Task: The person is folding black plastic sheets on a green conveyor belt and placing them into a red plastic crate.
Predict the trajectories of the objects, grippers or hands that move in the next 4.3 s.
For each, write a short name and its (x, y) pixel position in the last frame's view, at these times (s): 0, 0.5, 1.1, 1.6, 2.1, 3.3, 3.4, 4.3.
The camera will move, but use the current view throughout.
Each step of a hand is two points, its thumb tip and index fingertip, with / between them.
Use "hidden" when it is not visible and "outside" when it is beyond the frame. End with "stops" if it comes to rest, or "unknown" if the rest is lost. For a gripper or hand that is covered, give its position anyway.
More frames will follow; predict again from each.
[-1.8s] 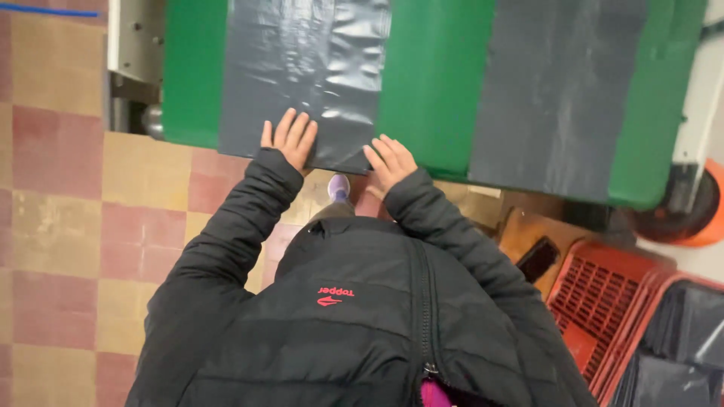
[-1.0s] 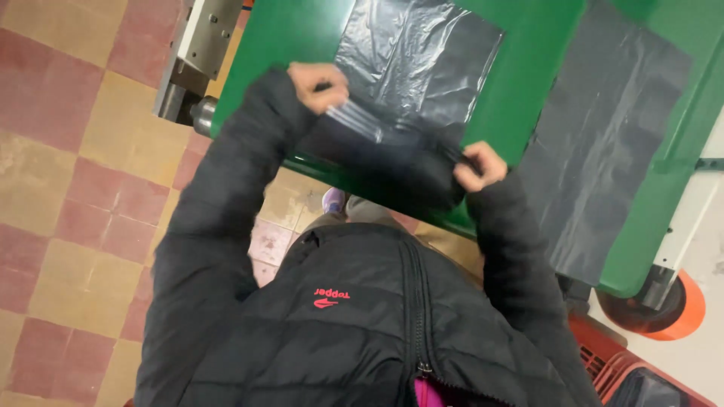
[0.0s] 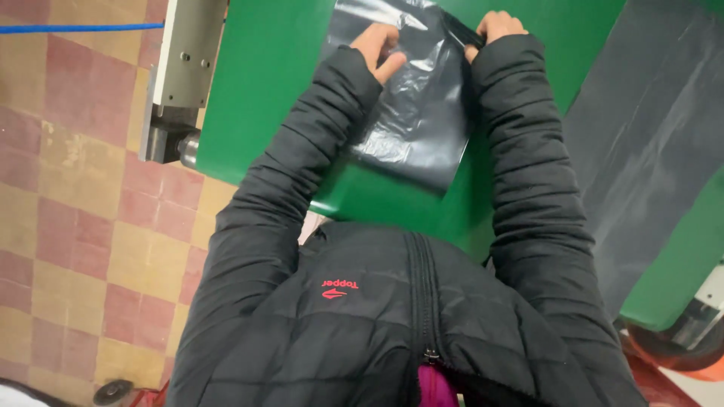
black plastic sheet: (409, 96) (383, 110) (399, 118) (410, 129) (376, 141) (391, 102) stops
black plastic sheet: (645, 141) (645, 141) (645, 141) (645, 141) (645, 141) (551, 105) (558, 104) (580, 115)
right hand: (468, 50)/(484, 35) (427, 162)/(420, 157) (407, 188)/(402, 166) (413, 174)/(406, 163) (450, 261)/(449, 250) (653, 76)/(680, 59) (662, 66)/(707, 39) (623, 167)/(630, 160)

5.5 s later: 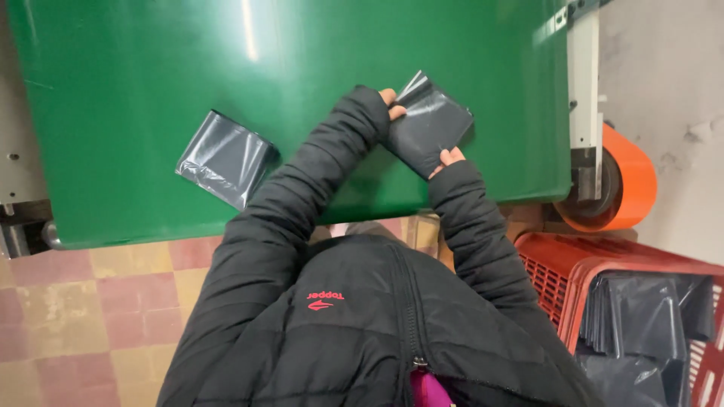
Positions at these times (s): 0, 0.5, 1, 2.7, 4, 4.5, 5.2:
black plastic sheet: (430, 124) (363, 142) (101, 144) (610, 390) outside hidden hidden
black plastic sheet: hidden hidden hidden hidden (379, 156) (379, 156) (377, 104)
left hand: (406, 108)/(389, 103) (408, 127)/(400, 115) (197, 102)/(185, 91) (393, 310)/(411, 298) outside outside (329, 210)/(336, 198)
right hand: (444, 148)/(437, 133) (442, 148)/(451, 131) (251, 140)/(260, 114) (592, 357)/(614, 359) unknown

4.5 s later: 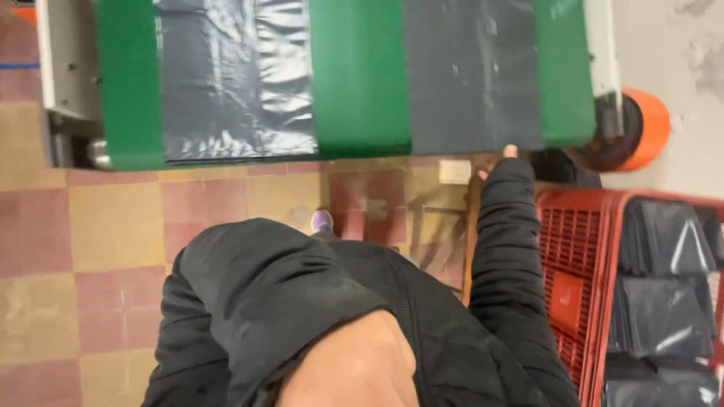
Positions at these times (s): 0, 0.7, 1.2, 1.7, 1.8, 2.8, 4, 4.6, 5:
black plastic sheet: (473, 68) (450, 32) (392, 89) (364, 91) (365, 95) (390, 104) (418, 82) (442, 81) (442, 81)
black plastic sheet: (238, 74) (238, 74) (238, 74) (238, 74) (238, 74) (238, 74) (238, 74) (225, 92) (259, 84)
left hand: outside (407, 150)/(414, 136) (334, 115)/(337, 108) (288, 49)/(274, 41) (289, 52)/(275, 45) (329, 123)/(308, 103) (331, 135)/(316, 107) (183, 183)/(178, 173) (151, 62)/(148, 55)
right hand: (509, 145)/(510, 149) (539, 111)/(569, 109) (513, 104)/(500, 94) (410, 27)/(418, 1) (398, 28)/outside (444, 118)/(441, 111) (403, 129)/(416, 107) (273, 172)/(258, 164) (309, 68)/(314, 60)

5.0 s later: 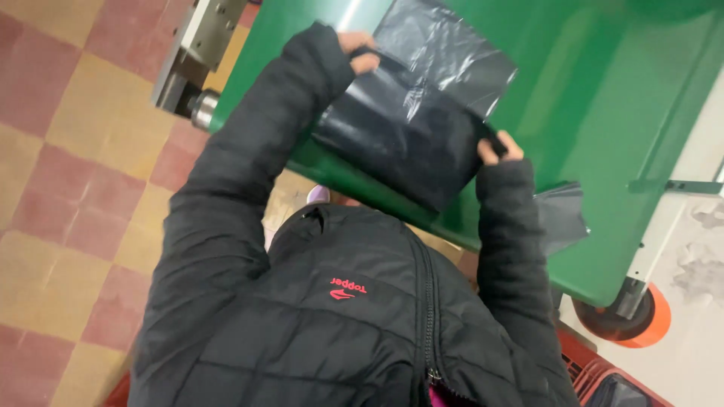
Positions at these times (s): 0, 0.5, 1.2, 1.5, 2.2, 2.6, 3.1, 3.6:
black plastic sheet: (559, 217) (559, 217) (559, 217) (559, 217) (559, 217) (559, 217) (549, 184) (533, 168)
black plastic sheet: (413, 113) (416, 90) (413, 83) (417, 105) (424, 140) (439, 141) (534, 175) (525, 163)
left hand: (375, 64)/(372, 50) outside (359, 8)/(397, 38) (349, 84)/(355, 59) (394, 127)/(388, 133) (417, 119)/(404, 99) (517, 152)/(513, 143) (514, 142)/(513, 123)
right hand: (479, 146)/(484, 140) (486, 73)/(507, 57) (477, 107)/(480, 98) (448, 158)/(450, 153) (402, 184)/(396, 172) (429, 164)/(427, 163) (535, 182)/(562, 181) (538, 175)/(570, 175)

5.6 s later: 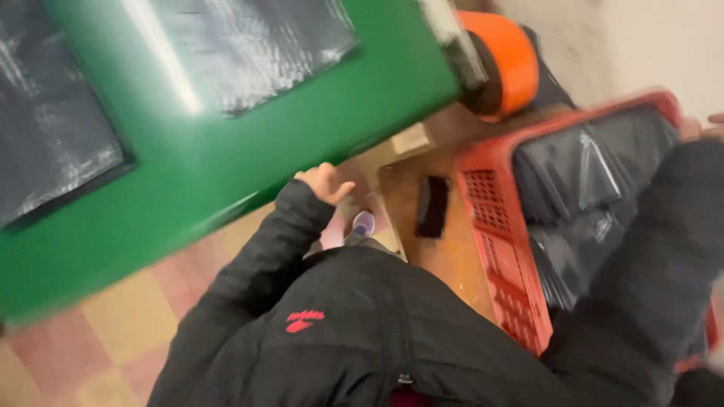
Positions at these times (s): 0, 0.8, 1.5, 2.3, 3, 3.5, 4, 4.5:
black plastic sheet: (260, 40) (313, 44) (271, 45) (251, 26) (276, 54) (304, 69) (288, 52) (288, 40)
left hand: (348, 185)/(330, 178) (316, 167)/(317, 160) (193, 12)/(188, 9) (217, 44)/(233, 40) (251, 112)/(238, 86) (293, 77)/(297, 83) (253, 64)/(243, 66) (197, 206)/(168, 169)

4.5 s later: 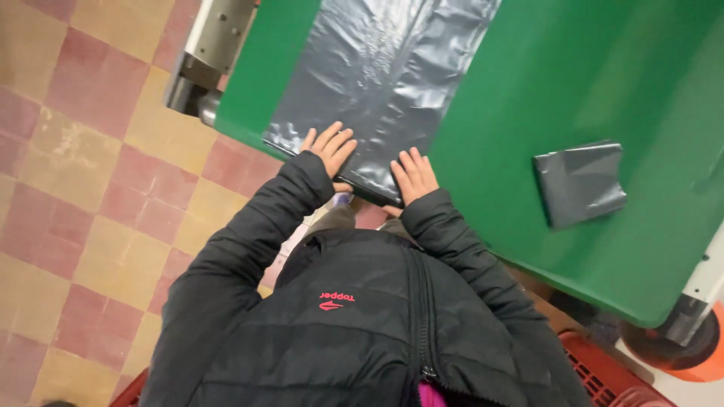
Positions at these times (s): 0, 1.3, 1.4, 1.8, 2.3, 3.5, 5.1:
black plastic sheet: (580, 183) (580, 183) (580, 183) (580, 183) (580, 183) (580, 183) (630, 223)
black plastic sheet: (379, 79) (418, 71) (418, 72) (424, 65) (411, 84) (423, 116) (635, 216)
left hand: (346, 189)/(352, 140) outside outside (392, 32)/(403, 35) (352, 53)/(349, 21) (411, 89)/(411, 76) (574, 170)/(611, 162)
right hand: (389, 205)/(394, 161) (485, 53)/(511, 25) (483, 55)/(507, 32) (487, 62)/(494, 38) (445, 135)/(443, 122) (423, 140)/(422, 135) (619, 213)/(652, 206)

